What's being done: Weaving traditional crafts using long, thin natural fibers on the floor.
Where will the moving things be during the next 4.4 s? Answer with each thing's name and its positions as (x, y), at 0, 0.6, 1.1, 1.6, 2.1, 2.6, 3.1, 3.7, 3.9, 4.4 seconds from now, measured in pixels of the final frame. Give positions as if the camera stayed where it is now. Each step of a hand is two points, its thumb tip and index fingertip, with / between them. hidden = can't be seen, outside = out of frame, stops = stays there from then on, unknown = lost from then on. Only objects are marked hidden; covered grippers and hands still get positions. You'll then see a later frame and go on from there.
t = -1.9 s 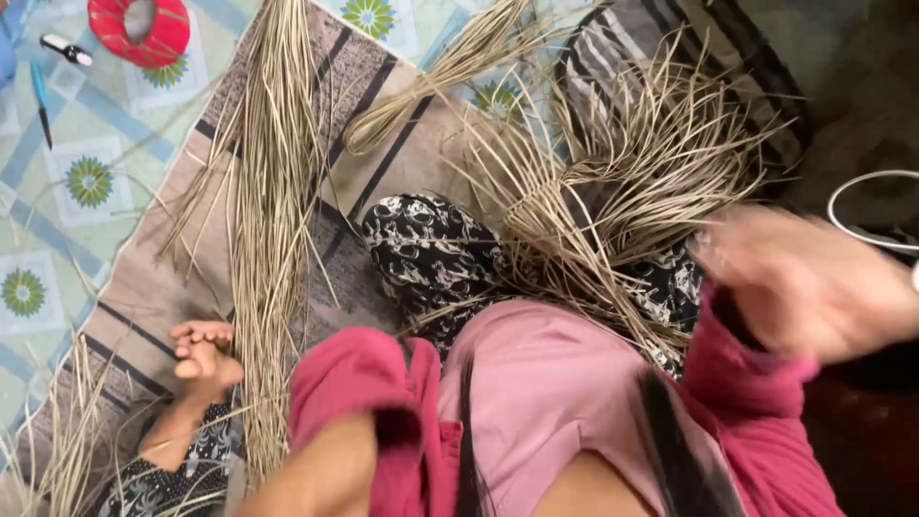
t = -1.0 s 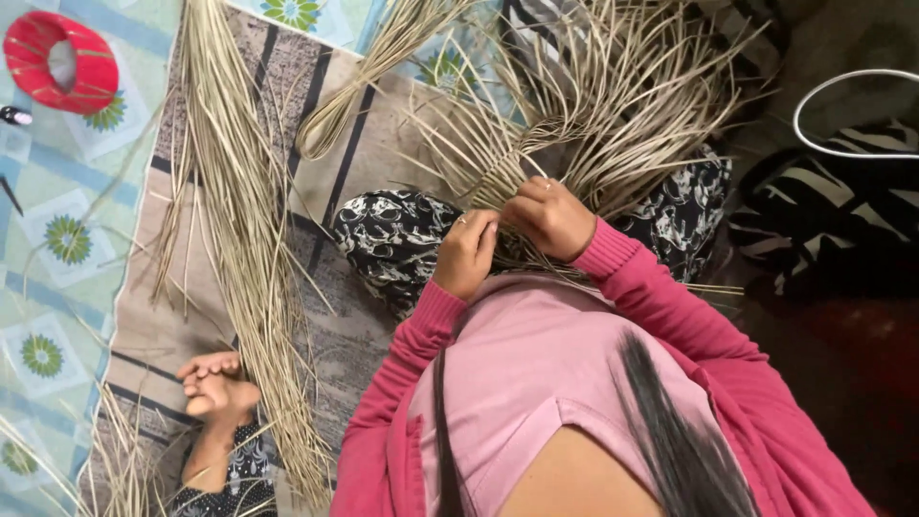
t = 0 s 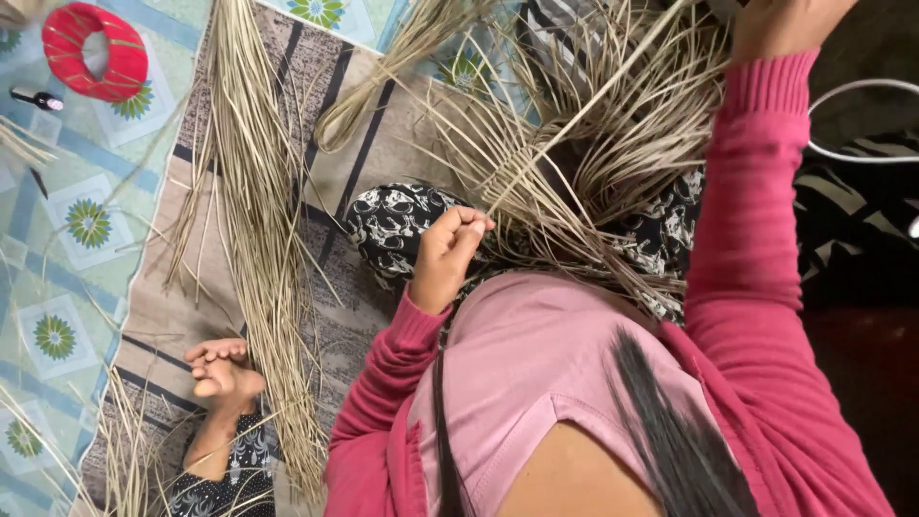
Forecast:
partly woven fiber piece with loose ends: (574, 151) (596, 134) (582, 142) (545, 159) (552, 157) (553, 150) (549, 151) (542, 166) (537, 174) (525, 185)
left hand: (480, 227)/(492, 224) (516, 210)/(528, 216) (503, 197)/(505, 195) (440, 195)/(440, 193) (442, 215)/(432, 201) (473, 203)/(472, 195) (452, 227)/(455, 228) (401, 267)/(409, 269) (390, 285)/(397, 287) (379, 312)/(384, 313)
right hand: (622, 36)/(609, 36) (519, 205)/(506, 186) (522, 211)/(519, 207) (565, 188)/(574, 115) (535, 150)/(529, 148) (515, 165)/(511, 160) (512, 160)/(510, 155) (520, 153)/(516, 150) (521, 157)/(516, 152) (515, 166)/(509, 162)

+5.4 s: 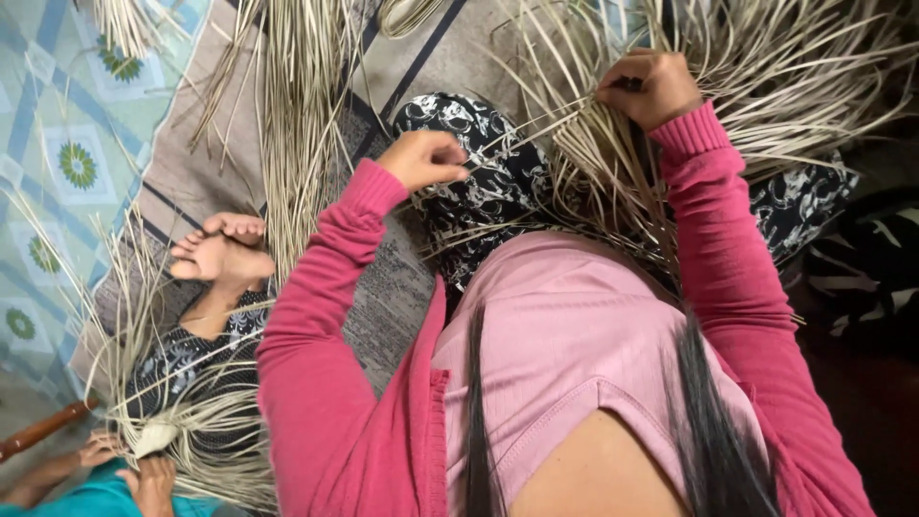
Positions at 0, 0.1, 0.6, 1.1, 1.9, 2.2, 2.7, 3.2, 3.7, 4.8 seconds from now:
partly woven fiber piece with loose ends: (668, 86) (667, 79) (682, 89) (679, 93) (681, 99) (682, 99) (658, 96) (654, 91) (649, 89) (687, 92)
left hand: (460, 178)/(461, 160) (506, 140)/(513, 119) (547, 110)/(553, 112) (554, 120)/(563, 106) (565, 111)/(557, 115) (573, 116)/(569, 118) (570, 119)/(565, 121) (566, 131)/(562, 130) (568, 132)/(565, 133) (571, 130)/(572, 130)

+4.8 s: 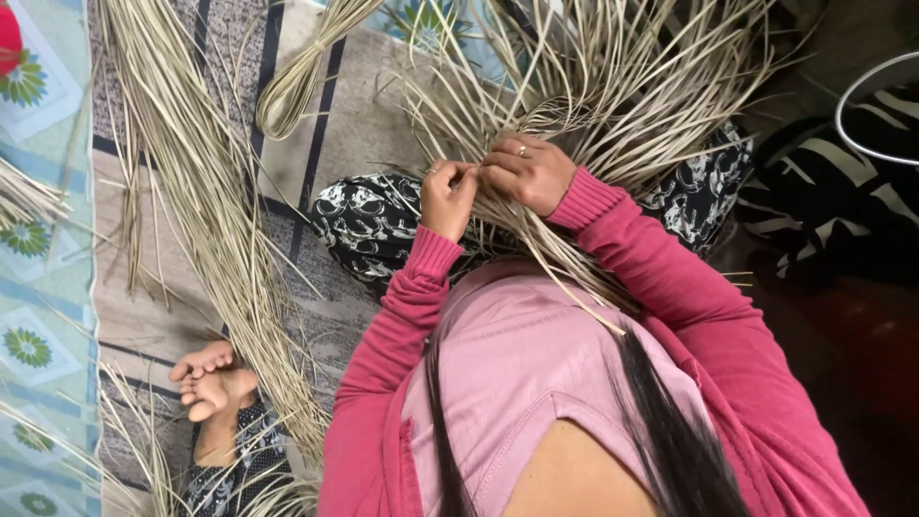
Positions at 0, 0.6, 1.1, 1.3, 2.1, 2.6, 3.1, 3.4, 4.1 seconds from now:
left hand: (476, 173)/(477, 173) (483, 170)/(480, 171) (476, 161)/(474, 165) (480, 163)/(478, 163) (472, 154)/(478, 158) (474, 142)/(465, 147) (491, 151)/(482, 149) (487, 147)/(483, 144) (485, 141)/(480, 151)
right hand: (479, 174)/(485, 171) (484, 156)/(477, 142) (482, 160)/(492, 160) (480, 143)/(492, 142) (482, 150)/(482, 143) (479, 150)/(495, 152) (486, 114)/(480, 116) (489, 142)/(478, 131) (490, 155)/(490, 154)

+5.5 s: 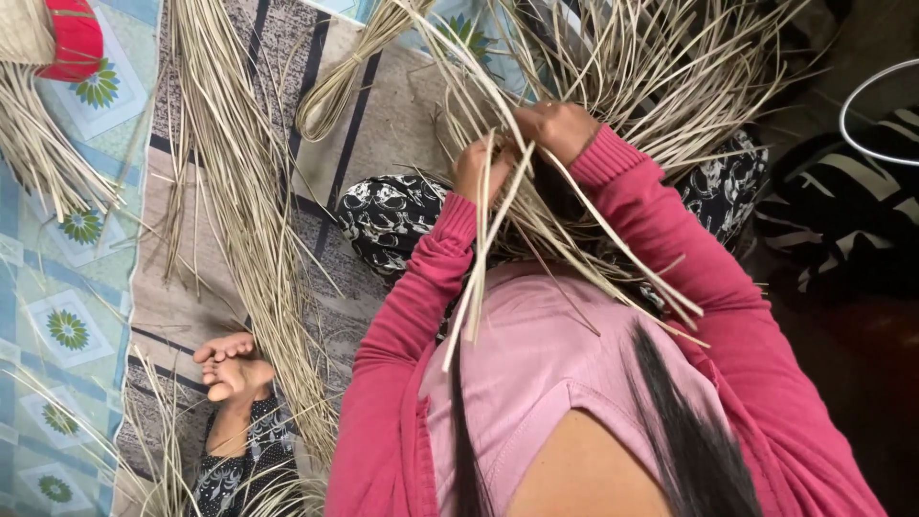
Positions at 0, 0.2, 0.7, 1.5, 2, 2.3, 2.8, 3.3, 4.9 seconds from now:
partly woven fiber piece with loose ends: (582, 115) (581, 116) (587, 114) (598, 102) (592, 113) (597, 117) (590, 112) (585, 107) (585, 120)
left hand: (513, 158)/(505, 145) (514, 149)/(501, 133) (510, 142)/(513, 140) (523, 142)/(517, 143) (521, 142)/(512, 143) (514, 135)/(516, 132) (523, 129)/(501, 126) (522, 125)/(505, 125) (541, 133)/(445, 69)
right hand: (521, 125)/(523, 129) (509, 113)/(510, 111) (529, 138)/(520, 132) (520, 134)/(521, 117) (531, 158)/(533, 161) (539, 160)/(539, 156) (549, 92)/(545, 82) (539, 164)/(531, 162) (603, 256)/(613, 253)

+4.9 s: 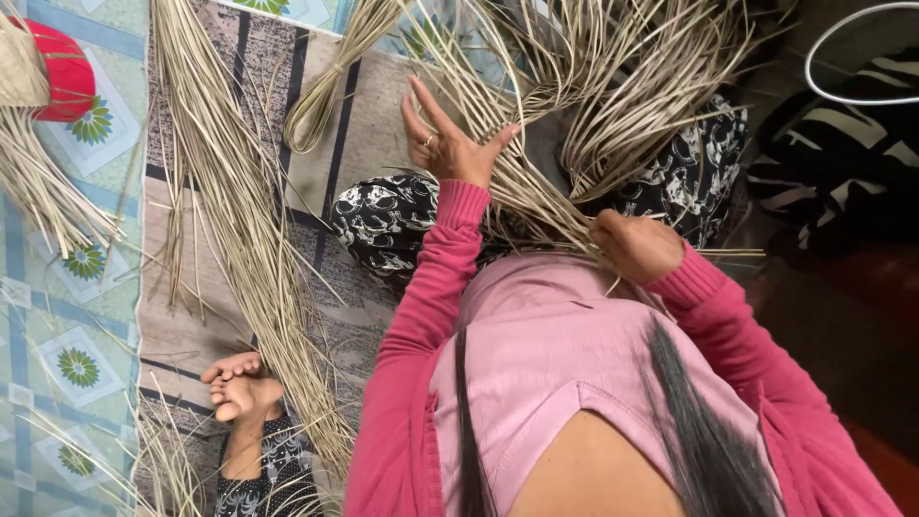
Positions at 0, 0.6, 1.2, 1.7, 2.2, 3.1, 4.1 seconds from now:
partly woven fiber piece with loose ends: (553, 108) (597, 107) (592, 105) (597, 99) (579, 108) (560, 112) (546, 113)
left hand: (514, 126)/(411, 74) (590, 173)/(576, 148) (632, 223)/(634, 204) (665, 222)/(662, 219) (686, 261)/(681, 262) (684, 289)/(680, 275) (406, 254)/(413, 244)
right hand: (590, 238)/(599, 235) (614, 269)/(612, 248) (674, 236)/(672, 248) (741, 260)/(724, 248) (727, 286)/(714, 275) (682, 198)/(668, 204) (618, 51)/(603, 58)

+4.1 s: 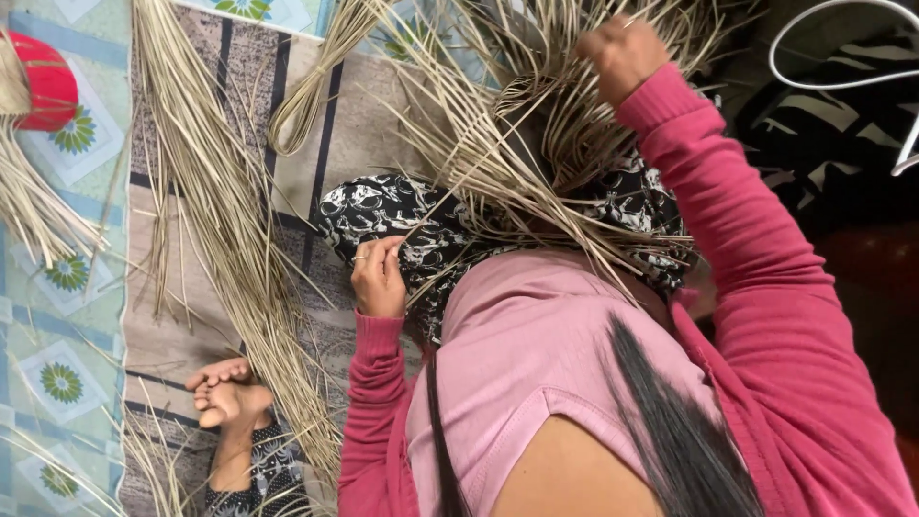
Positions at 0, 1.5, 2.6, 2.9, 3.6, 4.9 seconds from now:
partly woven fiber piece with loose ends: (524, 101) (525, 99) (518, 118) stops
small folded bundle of fibers: (323, 65) (323, 65) (323, 65) (323, 65) (323, 65) outside
left hand: (392, 250)/(399, 240) (417, 201)/(415, 201) (336, 338)/(332, 338) (353, 332)/(343, 316) (445, 298)/(442, 252) (371, 145)/(328, 97)
right hand: (597, 37)/(582, 45) (478, 119)/(482, 116) (500, 228)/(499, 238) (530, 254)/(533, 246) (520, 265)/(494, 249) (391, 129)/(382, 105)

